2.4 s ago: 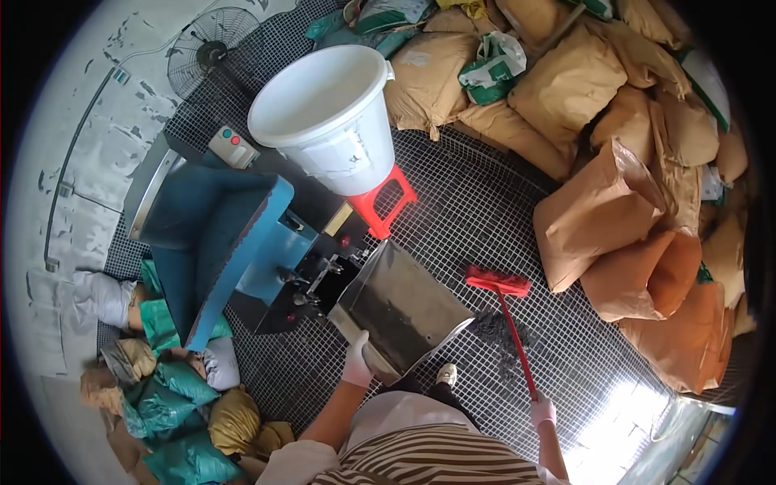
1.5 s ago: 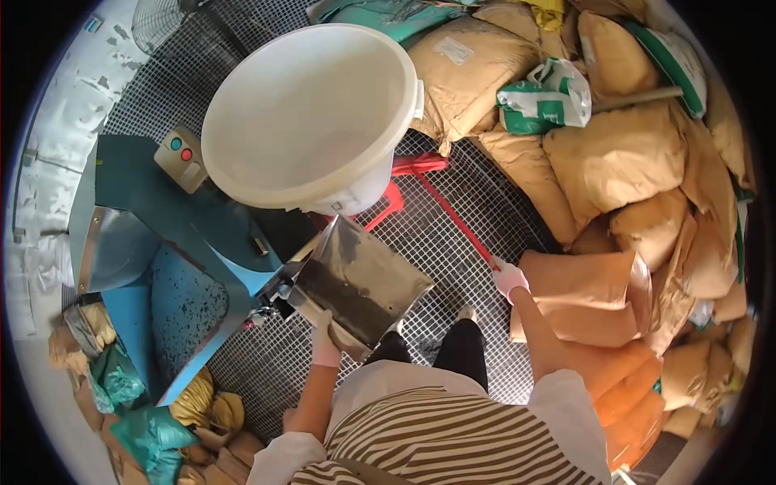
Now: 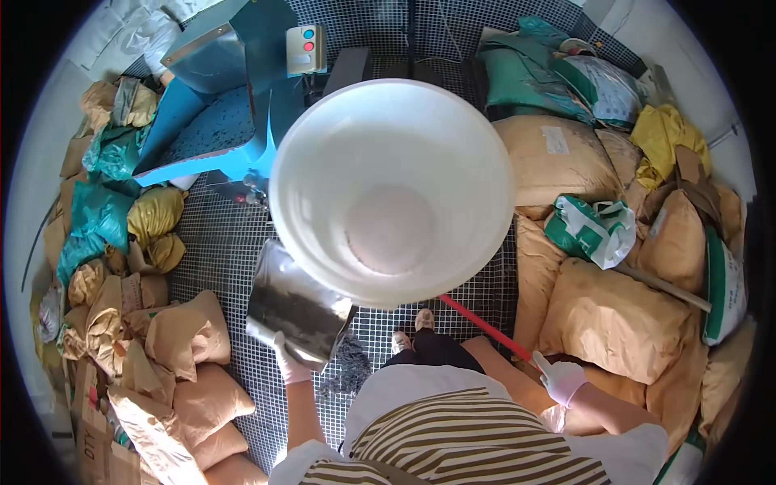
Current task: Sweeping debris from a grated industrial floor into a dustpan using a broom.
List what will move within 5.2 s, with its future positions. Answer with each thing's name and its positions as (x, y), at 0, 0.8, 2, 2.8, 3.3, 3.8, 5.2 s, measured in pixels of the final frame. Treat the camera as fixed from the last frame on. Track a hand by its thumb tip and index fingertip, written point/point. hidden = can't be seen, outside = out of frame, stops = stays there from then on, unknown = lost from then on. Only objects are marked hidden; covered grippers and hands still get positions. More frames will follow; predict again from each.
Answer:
red broom: (487, 329) (475, 340) (541, 235) (487, 185) (425, 85) (458, 103) (462, 63)
metal dustpan: (297, 307) (251, 389) (236, 437) (448, 155) (410, 156) (406, 131) (412, 98)
left hand: (280, 335)/(290, 325) (249, 421)/(257, 403) outside/(264, 468) (423, 185)/(422, 181) (388, 164)/(393, 170) (387, 136)/(388, 145) (395, 91)/(393, 106)
right hand: (545, 376)/(540, 352) (523, 357)/(512, 339) (587, 253)/(582, 250) (538, 235)/(532, 229) (452, 111)/(449, 111) (509, 141)/(507, 140) (478, 87)/(478, 85)

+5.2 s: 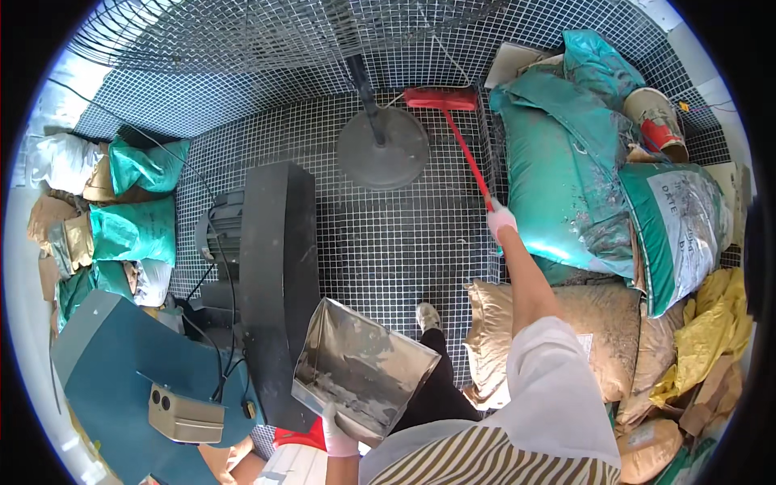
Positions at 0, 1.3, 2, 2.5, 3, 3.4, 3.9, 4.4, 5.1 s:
red broom: (466, 150) (357, 212) (460, 354) (480, 269) (459, 380) (453, 434) (407, 365) (444, 432) (440, 429)
metal dustpan: (361, 369) (355, 396) (352, 434) (364, 460) (365, 478) outside outside outside outside
left hand: (330, 407)/(336, 389) (335, 436)/(338, 417) (328, 465)/(333, 444) outside/(349, 470) outside/(350, 484) outside outside outside outside
right hand: (489, 210)/(489, 198) (419, 260)/(409, 243) (510, 421)/(511, 404) (499, 320)/(498, 304) (475, 427)/(477, 410) (487, 483)/(489, 469) (444, 396)/(441, 382) (515, 469)/(513, 455) (516, 453)/(508, 441)

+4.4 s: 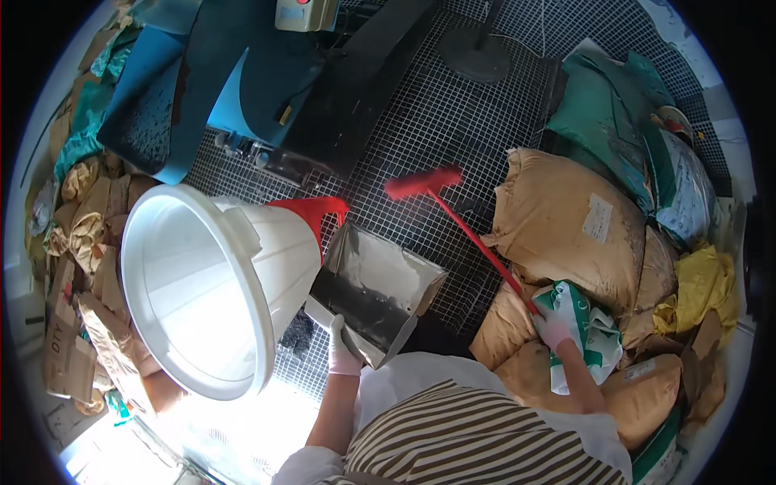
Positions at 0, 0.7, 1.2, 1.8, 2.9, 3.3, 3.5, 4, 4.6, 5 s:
red broom: (470, 235) (458, 245) (431, 221) (445, 224) (479, 225) (421, 344) (412, 358) (423, 317) (429, 317) (404, 330)
metal dustpan: (373, 293) (343, 326) (324, 358) (299, 396) (221, 407) (195, 371) (198, 364) (194, 372) (181, 377) (161, 350)
left hand: (340, 317)/(350, 309) (317, 349)/(325, 344) (302, 371)/(312, 366) (286, 415)/(298, 406) (206, 404)/(218, 399) (180, 376)/(192, 372) (184, 366)/(197, 364) (180, 377)/(191, 373) (169, 384)/(180, 383) (149, 363)/(158, 356)
right hand: (536, 317)/(535, 298) (533, 307)/(528, 288) (504, 279)/(500, 263) (534, 259)/(525, 244) (480, 283)/(485, 277) (420, 413)/(427, 399) (415, 429)/(420, 415) (428, 387)/(436, 372) (432, 390)/(440, 373) (395, 382)/(403, 370)

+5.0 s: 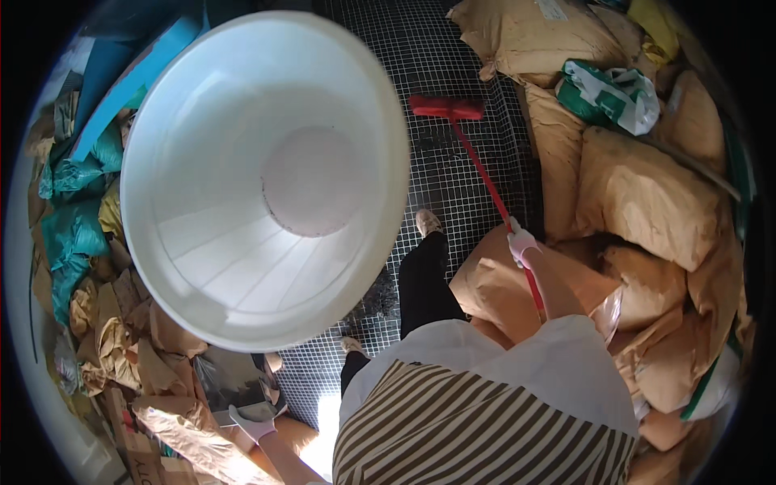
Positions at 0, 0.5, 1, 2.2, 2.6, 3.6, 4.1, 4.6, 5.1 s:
red broom: (483, 173) (431, 334) (438, 287) (400, 365) (394, 382) (399, 404) (361, 399) (386, 407) (405, 380)
metal dustpan: (238, 383) (249, 392) (273, 412) (246, 386) (257, 393) (277, 424) (281, 431) (283, 423) (310, 388)
left hand: (229, 406)/(237, 395) (240, 414)/(246, 402) (262, 435)/(266, 422) (228, 402)/(235, 390) (237, 407)/(243, 397) (265, 441)/(270, 431) (268, 445)/(272, 437) (268, 435)/(273, 428) (305, 396)/(285, 389)
right hand: (512, 233)/(509, 218) (459, 391)/(459, 375) (455, 341)/(453, 333) (396, 409)/(399, 400) (396, 431)/(400, 421) (434, 445)/(433, 433) (414, 434)/(410, 420) (445, 454)/(445, 443) (428, 427)/(430, 426)

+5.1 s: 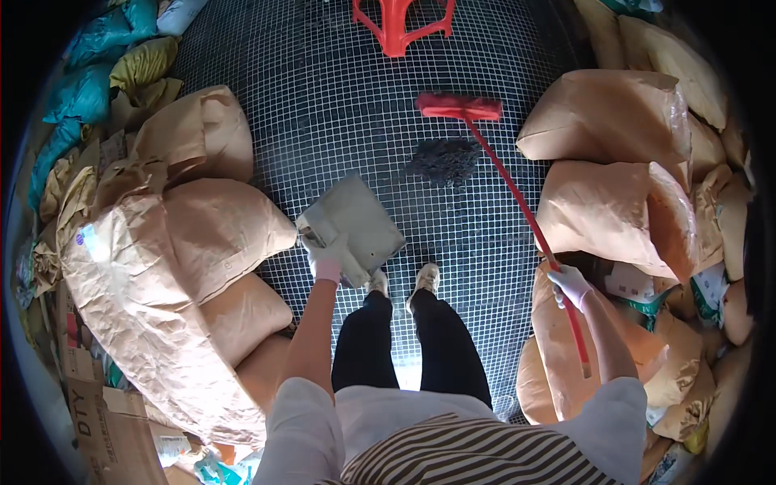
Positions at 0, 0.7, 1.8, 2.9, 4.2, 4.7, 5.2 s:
red broom: (512, 188) (496, 174) (517, 210) (481, 185) (464, 218) (464, 213) (456, 178)
metal dustpan: (350, 229) (397, 190) (426, 192) (425, 202) (422, 206) (411, 202) (408, 205)
left hand: (342, 238)/(306, 237) (394, 189)/(362, 193) (425, 196)/(391, 195) (425, 207)/(394, 209) (420, 208)/(391, 207) (402, 211)/(387, 205) (402, 215)/(380, 214)
right hand: (550, 269)/(549, 271) (521, 232)/(521, 219) (535, 232)/(539, 225) (504, 204)/(503, 195) (484, 240)/(482, 231) (491, 241)/(488, 228) (472, 194)/(468, 184)

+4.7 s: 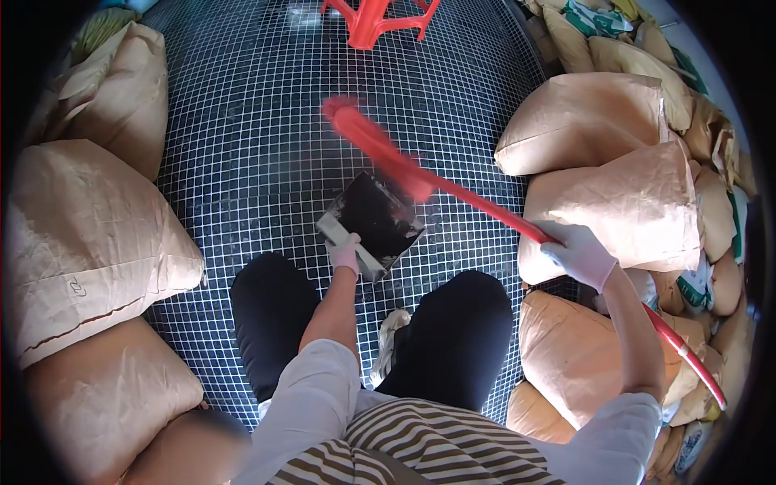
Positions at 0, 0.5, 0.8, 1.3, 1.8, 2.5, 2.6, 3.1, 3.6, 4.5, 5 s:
red broom: (491, 209) (460, 170) (454, 213) (472, 198) (475, 223) (540, 240) (525, 244) (492, 263) (474, 237) (457, 235) (450, 163)
metal dustpan: (371, 226) (368, 229) (365, 230) (371, 223) (365, 225) (370, 244) (369, 244) (378, 246) (365, 245) (359, 246) (328, 217)
left hand: (359, 236)/(336, 231) (361, 241)/(327, 242) (362, 236)/(324, 242) (367, 231)/(330, 236) (360, 235)/(327, 240) (359, 249)/(326, 241) (360, 252)/(326, 245) (371, 255)/(335, 256) (359, 256)/(330, 257) (354, 257)/(318, 261) (318, 237)/(307, 239)
right hand: (542, 246)/(529, 230) (485, 191)/(475, 180) (487, 235)/(473, 220) (497, 222)/(487, 212) (537, 279)/(523, 260) (555, 259)/(552, 250) (541, 265)/(538, 255) (526, 300)/(516, 276) (516, 275)/(502, 253) (490, 259)/(479, 243) (472, 187)/(457, 169)

